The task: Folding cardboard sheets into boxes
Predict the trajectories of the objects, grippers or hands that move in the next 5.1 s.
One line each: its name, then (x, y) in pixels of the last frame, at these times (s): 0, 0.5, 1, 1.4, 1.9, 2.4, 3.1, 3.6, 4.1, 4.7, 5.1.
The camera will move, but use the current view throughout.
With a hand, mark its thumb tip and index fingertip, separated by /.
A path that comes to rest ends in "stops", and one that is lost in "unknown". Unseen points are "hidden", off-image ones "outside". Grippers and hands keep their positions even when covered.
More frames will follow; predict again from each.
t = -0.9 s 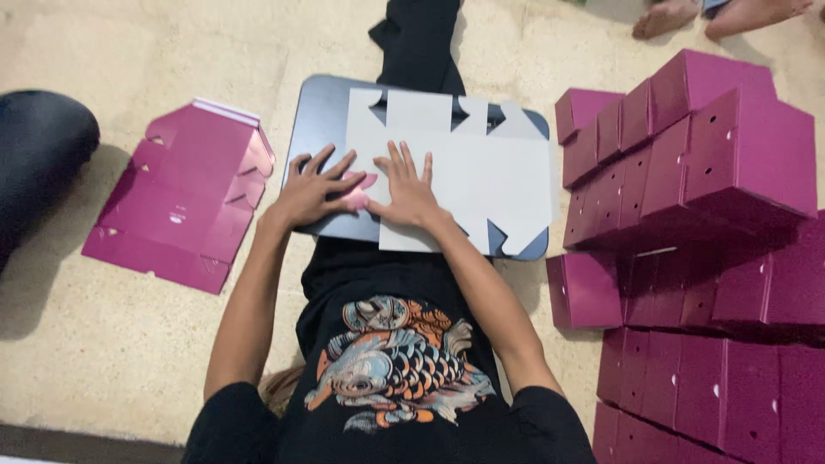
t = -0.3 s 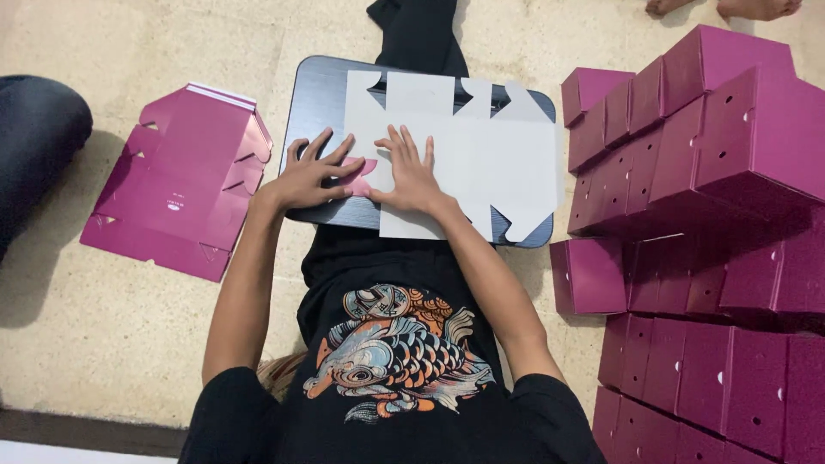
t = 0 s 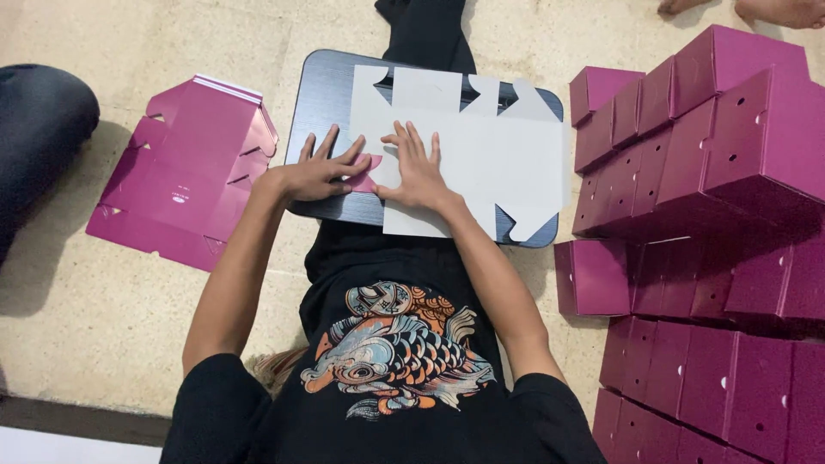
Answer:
left hand: (351, 190)/(373, 163) (374, 108)/(361, 105) (383, 80)/(361, 59) (373, 95)/(357, 105) (372, 128)/(354, 103) (371, 131)/(365, 107) (377, 107)/(370, 85) (375, 106)/(336, 77) (372, 107)/(326, 78) stops
right hand: (370, 189)/(381, 140) (368, 175)/(382, 141) (380, 158)/(383, 133) (360, 200)/(380, 139) (379, 160)/(388, 144) (378, 128)/(373, 112) (381, 119)/(384, 113) (376, 111)/(383, 115) (371, 107)/(409, 72) (384, 109)/(419, 67) (377, 104)/(423, 67)

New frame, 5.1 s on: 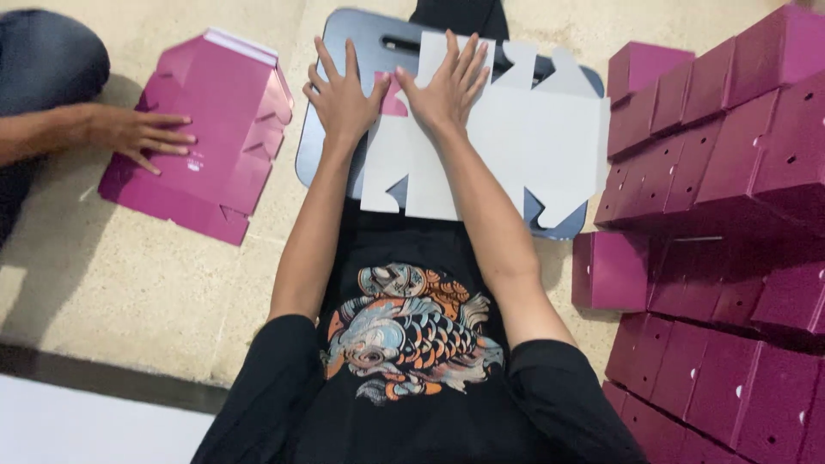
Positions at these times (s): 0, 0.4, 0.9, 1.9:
left hand: (389, 72)/(347, 39) (388, 72)/(354, 40) (396, 86)/(385, 83) (400, 122)/(411, 97)
right hand: (397, 72)/(451, 32) (423, 88)/(439, 34) (479, 191)/(480, 158) (479, 220)/(481, 202)

